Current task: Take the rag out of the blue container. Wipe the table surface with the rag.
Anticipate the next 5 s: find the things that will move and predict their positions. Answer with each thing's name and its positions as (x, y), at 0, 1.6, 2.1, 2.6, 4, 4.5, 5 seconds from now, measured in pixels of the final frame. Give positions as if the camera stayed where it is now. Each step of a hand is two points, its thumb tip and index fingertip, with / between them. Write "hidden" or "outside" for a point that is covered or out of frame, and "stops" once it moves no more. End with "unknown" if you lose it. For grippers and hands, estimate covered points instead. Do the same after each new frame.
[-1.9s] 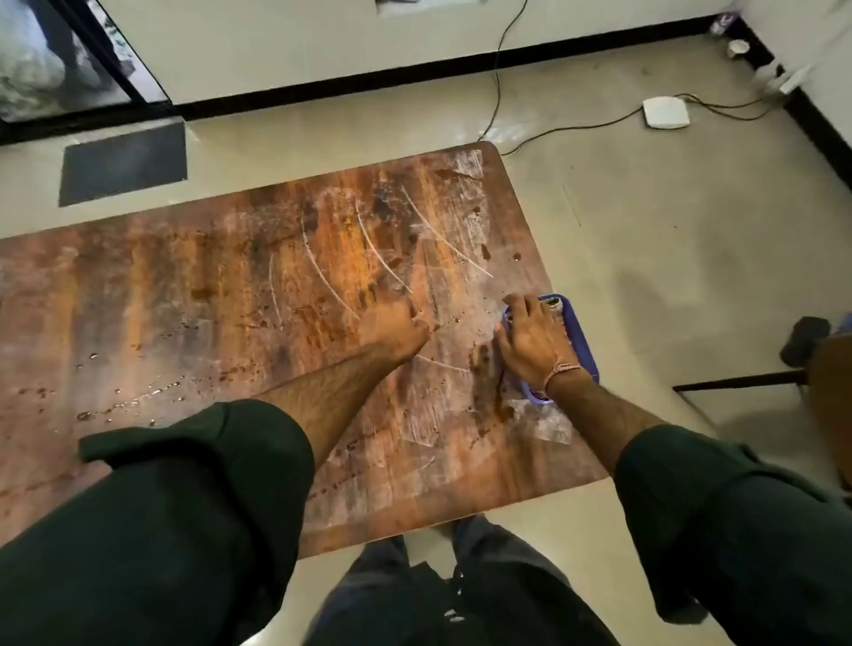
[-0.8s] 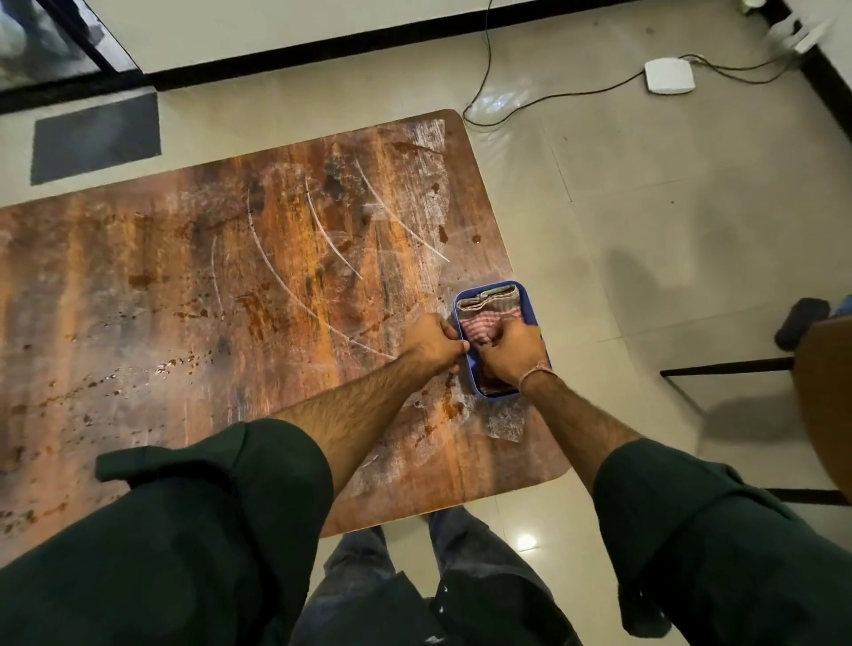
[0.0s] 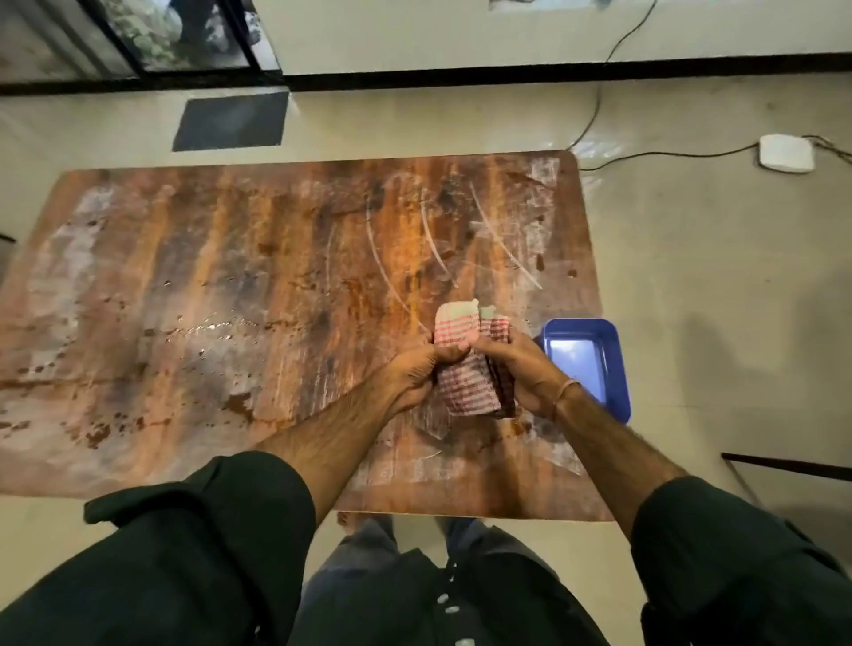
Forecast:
red checkered rag: (473, 360) (343, 443) (316, 449) (241, 455) (222, 432) (252, 404) (227, 426)
right hand: (469, 340)/(461, 334) (327, 426)/(346, 384) (304, 452)/(308, 410) (224, 452)/(234, 411) (208, 426)/(222, 386) (241, 392)/(263, 358) (215, 418)/(239, 380)

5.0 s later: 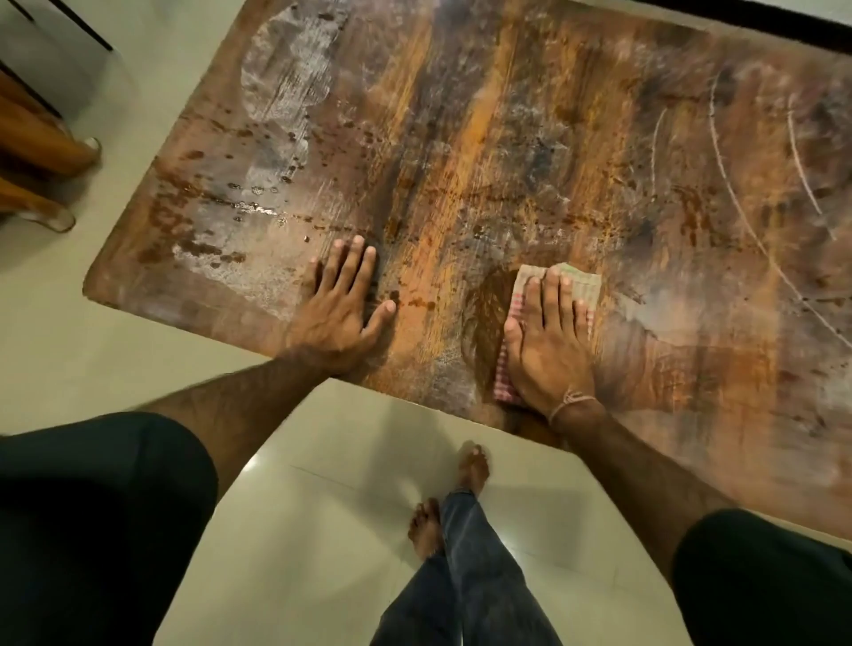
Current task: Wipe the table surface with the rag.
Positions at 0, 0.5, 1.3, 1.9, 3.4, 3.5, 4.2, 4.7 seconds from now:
red checkered rag: (549, 336) (513, 349) (431, 283) (406, 277) (309, 286) (319, 266) (246, 232) (238, 230)
left hand: (387, 299)/(365, 247) (387, 301)/(367, 248) (330, 279)/(323, 232) (301, 268)/(294, 223) (228, 249)/(219, 210) (211, 245)/(202, 208) (170, 241)/(161, 205) (150, 241)/(136, 209)
right hand: (517, 320)/(542, 280) (483, 344)/(496, 300) (399, 266)/(433, 238) (376, 258)/(415, 230) (277, 287)/(293, 246) (288, 257)/(314, 219) (209, 224)/(234, 183) (203, 226)/(224, 184)

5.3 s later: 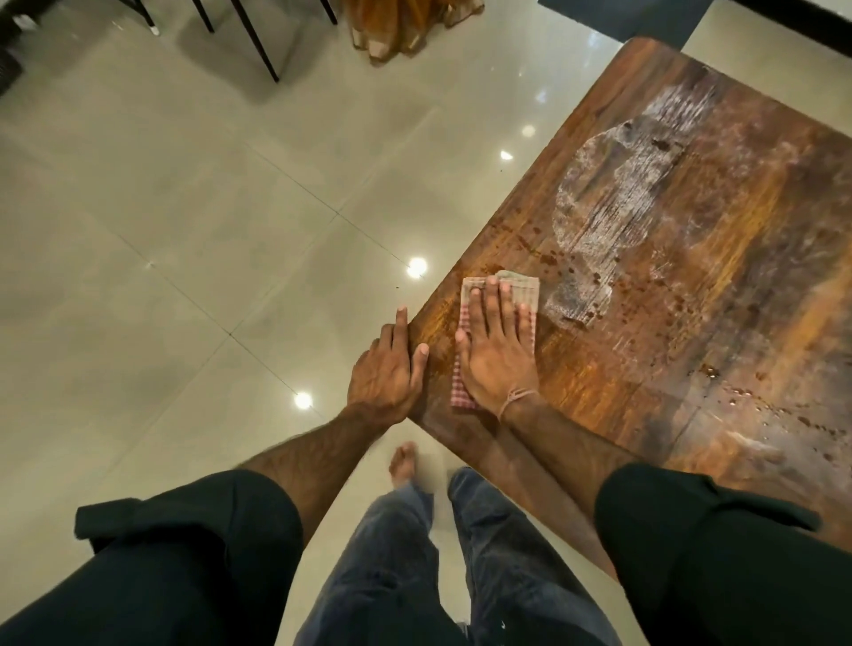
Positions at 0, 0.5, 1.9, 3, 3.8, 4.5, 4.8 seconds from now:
red checkered rag: (495, 340) (472, 337) (433, 403) (499, 374) (589, 304) (516, 296) (536, 237)
left hand: (429, 344)/(402, 310) (413, 326)/(407, 333) (407, 302)/(416, 332) (422, 293)/(417, 309) (470, 253)/(459, 259) (456, 242)/(457, 264) (456, 234)/(454, 265)
right hand: (464, 329)/(486, 285) (445, 323)/(474, 286) (404, 399)/(419, 357) (475, 379)/(467, 337) (562, 287)/(584, 250) (484, 297)/(479, 260) (511, 227)/(515, 188)

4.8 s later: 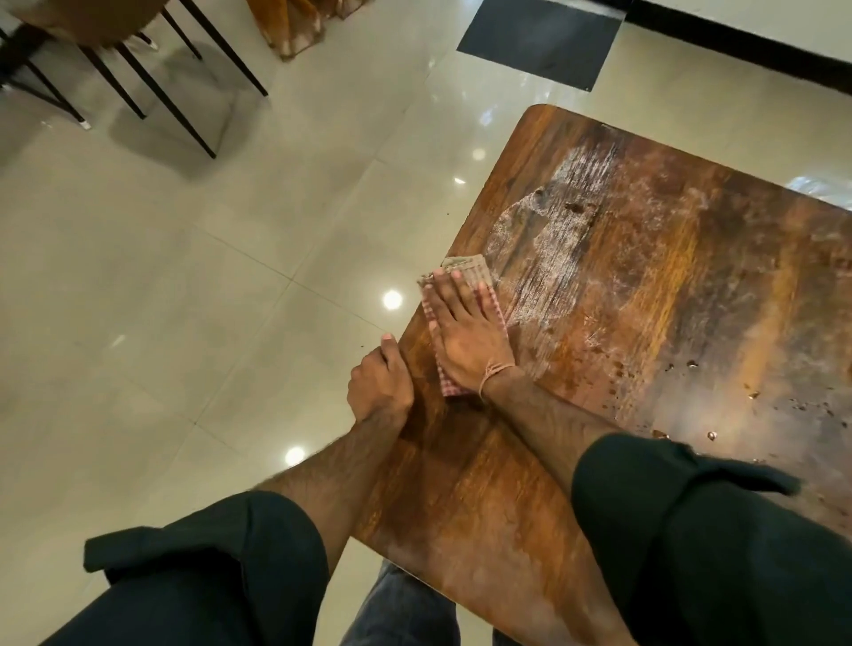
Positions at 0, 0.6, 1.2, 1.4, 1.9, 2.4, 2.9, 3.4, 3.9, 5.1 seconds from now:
red checkered rag: (465, 324) (527, 310) (549, 321) (579, 365) (614, 380) (495, 525) (521, 565) (630, 550) (678, 492) outside
left hand: (383, 333)/(391, 358) (388, 331)/(392, 355) (422, 316)/(409, 315) (427, 304)/(417, 307) (430, 301)/(417, 314) (431, 302)/(414, 311) (431, 303)/(413, 307) (472, 353)/(445, 316) (559, 419)/(540, 369) (580, 432)/(558, 378)
right hand: (437, 318)/(436, 277) (498, 301)/(511, 260) (521, 313)/(535, 273) (551, 353)/(575, 316) (585, 365)/(612, 330) (462, 542)/(469, 488) (487, 582)/(493, 524) (595, 535)/(617, 486) (647, 472)/(675, 431) outside

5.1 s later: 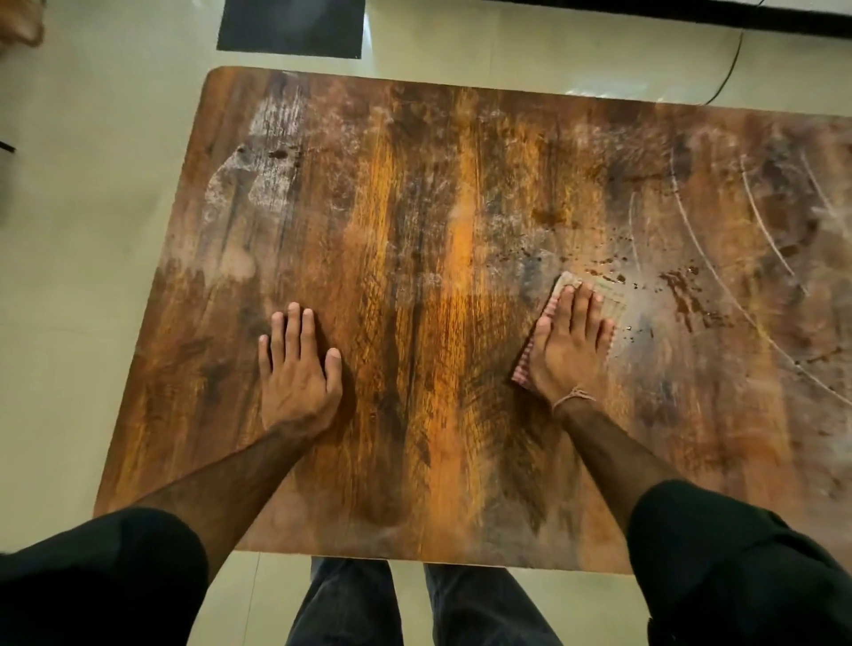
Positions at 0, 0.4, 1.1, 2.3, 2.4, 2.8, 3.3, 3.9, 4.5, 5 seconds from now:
red checkered rag: (568, 333) (529, 313) (440, 268) (395, 230) (430, 216) (414, 206) (429, 196) (434, 179) (425, 149) (429, 126)
left hand: (330, 350)/(303, 312) (330, 349)/(303, 312) (332, 326)/(308, 284) (340, 279)/(324, 238) (343, 268)/(327, 227) (349, 229)/(331, 190) stops
right hand: (551, 320)/(577, 289) (499, 305)/(508, 267) (412, 257)/(432, 224) (368, 222)/(376, 188) (404, 204)/(416, 171) (389, 197)/(398, 162) (404, 185)/(411, 152) (408, 165)/(423, 132) (396, 135)/(414, 102) (399, 113)/(418, 78)

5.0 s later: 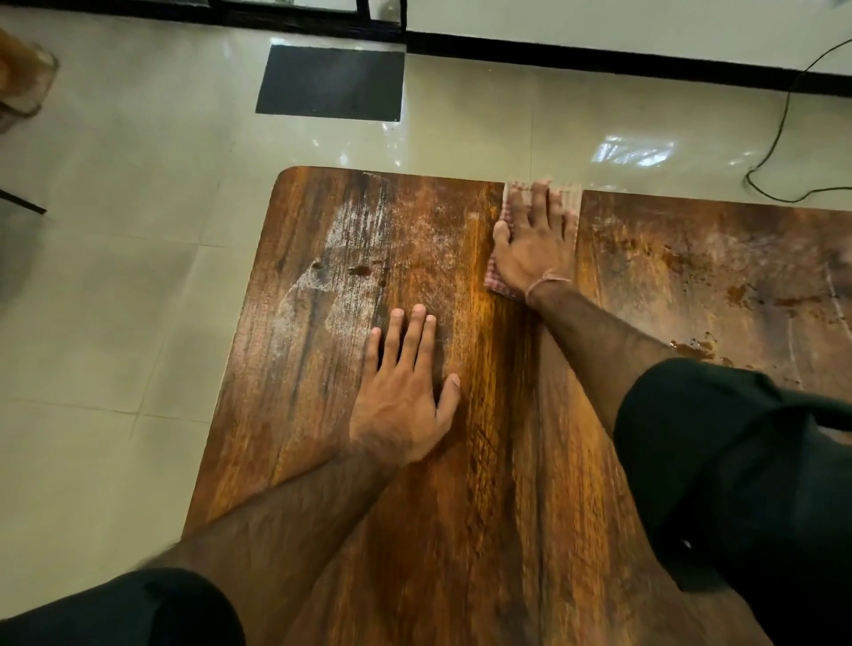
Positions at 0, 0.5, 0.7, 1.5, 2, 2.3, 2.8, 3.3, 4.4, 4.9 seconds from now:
red checkered rag: (535, 237) (532, 237) (506, 252) (500, 238) (493, 245) (524, 246) (494, 249) (466, 259) (326, 357) (301, 383)
left hand: (452, 372)/(424, 315) (452, 371)/(424, 316) (453, 373)/(424, 317) (454, 372)/(427, 315) (454, 373)/(427, 314) (454, 372)/(427, 313) (454, 372)/(427, 313) (415, 366)/(390, 321) (232, 347)/(235, 345) (214, 362)/(235, 368)
right hand: (502, 223)/(523, 183) (497, 222)/(517, 186) (472, 246)/(481, 206) (467, 226)/(495, 184) (463, 231)/(482, 191) (497, 228)/(515, 191) (465, 237)/(476, 196) (437, 248)/(449, 207) (293, 358)/(301, 304) (270, 386)/(273, 330)

